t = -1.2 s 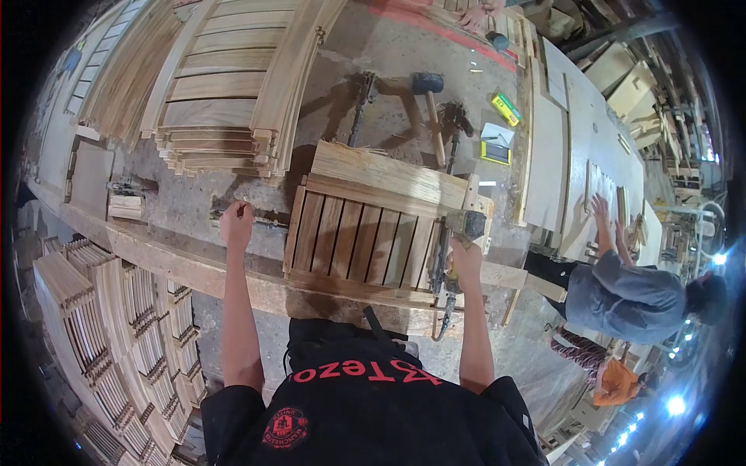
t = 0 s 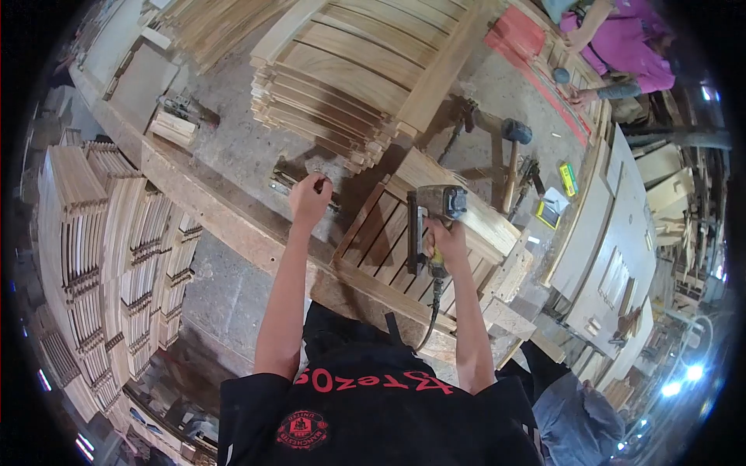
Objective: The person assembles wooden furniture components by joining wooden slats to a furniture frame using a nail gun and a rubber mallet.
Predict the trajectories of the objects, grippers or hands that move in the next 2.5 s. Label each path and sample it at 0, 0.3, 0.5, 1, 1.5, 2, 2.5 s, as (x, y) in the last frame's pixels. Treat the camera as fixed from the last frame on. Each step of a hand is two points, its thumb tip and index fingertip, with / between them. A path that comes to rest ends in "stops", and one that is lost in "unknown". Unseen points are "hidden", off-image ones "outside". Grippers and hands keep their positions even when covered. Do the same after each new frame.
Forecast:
pneumatic nail gun: (435, 219) (424, 219) (416, 256) (353, 295) (352, 294) (389, 312) (425, 332)
right hand: (430, 221)/(431, 227) (414, 225)/(417, 228) (407, 266)/(412, 263) (360, 314)/(368, 287) (358, 315)/(367, 290) (396, 332)/(404, 303) (426, 350)/(439, 328)

